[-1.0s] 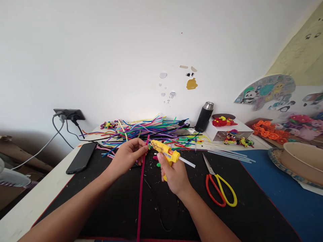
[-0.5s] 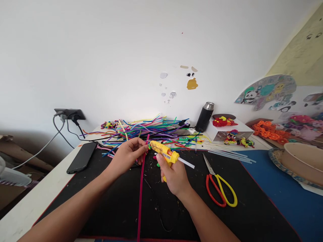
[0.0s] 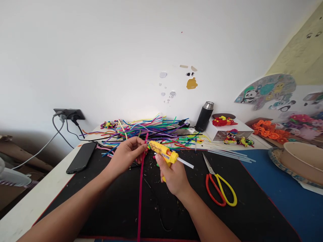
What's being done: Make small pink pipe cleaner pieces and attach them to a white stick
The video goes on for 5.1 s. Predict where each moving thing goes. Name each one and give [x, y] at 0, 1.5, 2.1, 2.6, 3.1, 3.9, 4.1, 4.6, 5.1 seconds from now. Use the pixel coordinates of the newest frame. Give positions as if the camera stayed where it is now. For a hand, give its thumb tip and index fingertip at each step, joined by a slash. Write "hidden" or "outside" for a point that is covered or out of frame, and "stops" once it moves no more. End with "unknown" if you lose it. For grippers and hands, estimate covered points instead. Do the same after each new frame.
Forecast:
yellow hot glue gun: [164, 151] [164, 152] [166, 151] [166, 151] [165, 150] [193, 162] [193, 163] [193, 167] [196, 167]
long pink pipe cleaner: [141, 188] [140, 189] [141, 189] [141, 189] [141, 188] [124, 199] [129, 203] [126, 212] [134, 218]
left hand: [151, 144]/[145, 148] [152, 145]/[145, 149] [153, 146]/[146, 150] [152, 147]/[146, 150] [152, 146]/[145, 151] [143, 144]/[139, 148] [151, 153]/[146, 157] [154, 163]/[149, 164] [150, 166]/[150, 166]
right hand: [156, 155]/[158, 168] [157, 155]/[157, 166] [158, 154]/[158, 167] [158, 153]/[159, 167] [158, 153]/[158, 163] [194, 150]/[185, 160] [194, 152]/[184, 161] [190, 167]/[196, 182] [153, 183]/[152, 187]

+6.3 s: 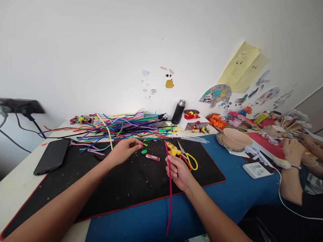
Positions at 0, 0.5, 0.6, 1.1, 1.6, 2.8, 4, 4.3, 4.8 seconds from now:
long pink pipe cleaner: [171, 188] [163, 177] [163, 177] [161, 177] [148, 166] [152, 165] [152, 165] stops
small green leaf-shaped piece: [144, 152] [145, 152] [145, 151] [142, 139] [133, 133] [136, 137] [133, 138] [133, 139] [138, 145]
left hand: [144, 146]/[142, 147] [145, 151]/[145, 151] [145, 151]/[145, 152] [144, 140]/[140, 141] [135, 132]/[135, 133] [138, 133]/[137, 135] [136, 134]/[133, 135] [136, 136]/[134, 136] [142, 142]/[139, 143]
right hand: [169, 156]/[166, 161] [159, 148]/[156, 155] [157, 149]/[155, 156] [149, 150]/[149, 157] [137, 143]/[140, 150] [140, 146]/[144, 151] stops

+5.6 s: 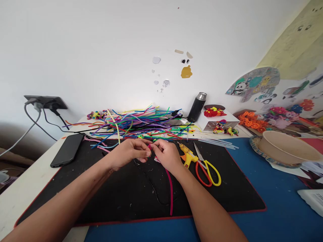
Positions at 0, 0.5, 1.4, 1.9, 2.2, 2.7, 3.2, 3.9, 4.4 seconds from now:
left hand: [153, 154]/[150, 157] [154, 154]/[150, 155] [155, 153]/[145, 146] [151, 149]/[143, 144] [149, 145]/[141, 142] [147, 142]/[140, 139] [150, 141]/[140, 138] [152, 142]/[147, 140] [151, 140]/[150, 137]
right hand: [152, 145]/[153, 150] [153, 144]/[153, 149] [153, 145]/[153, 150] [148, 149]/[149, 153] [145, 153]/[146, 158] [145, 152]/[148, 158] [146, 147]/[147, 152] [148, 146]/[150, 151] [149, 145]/[151, 149]

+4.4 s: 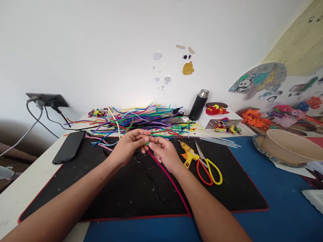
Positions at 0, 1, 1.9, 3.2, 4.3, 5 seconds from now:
small green leaf-shaped piece: [147, 143] [145, 145] [146, 143] [143, 146] [142, 147] [140, 147]
left hand: [152, 138]/[151, 135] [147, 147]/[152, 146] [148, 145]/[151, 144] [116, 116]/[113, 114] [149, 143]/[145, 146] [147, 142]/[141, 146]
right hand: [149, 143]/[152, 146] [147, 146]/[150, 148] [148, 143]/[151, 146] [146, 148]/[149, 151] stops

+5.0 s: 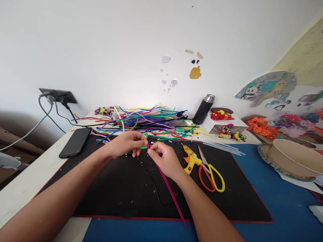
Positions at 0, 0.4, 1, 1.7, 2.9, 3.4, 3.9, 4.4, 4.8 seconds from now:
long pink pipe cleaner: [167, 183] [168, 183] [169, 180] [170, 184] [155, 187] [151, 186] [160, 181] [162, 180] [162, 180]
small green leaf-shaped piece: [144, 147] [144, 147] [146, 148] [147, 150] [150, 144] [151, 141] [149, 141] [149, 141] [147, 145]
right hand: [149, 150]/[151, 154] [149, 150]/[151, 153] [150, 148]/[152, 152] [151, 150]/[150, 148] [152, 147]/[154, 149] [151, 144]/[152, 151] [151, 146]/[152, 150] stops

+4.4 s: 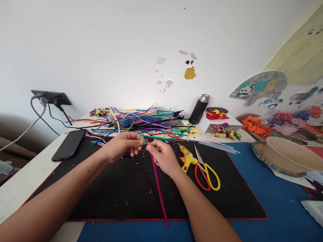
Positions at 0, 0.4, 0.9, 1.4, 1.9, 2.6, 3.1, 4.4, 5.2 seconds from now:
long pink pipe cleaner: [157, 180] [157, 180] [151, 177] [152, 170] [153, 167] [151, 157] stops
small green leaf-shaped piece: [144, 142] [142, 146] [143, 156] [145, 163] [149, 162] [146, 145] [146, 145] hidden hidden
left hand: [146, 143]/[142, 146] [144, 146]/[140, 148] [147, 156]/[140, 160] [148, 163]/[141, 168] [152, 163]/[149, 165] [149, 146]/[143, 148] [149, 146]/[143, 149] [153, 147]/[148, 148] [150, 150]/[147, 150]

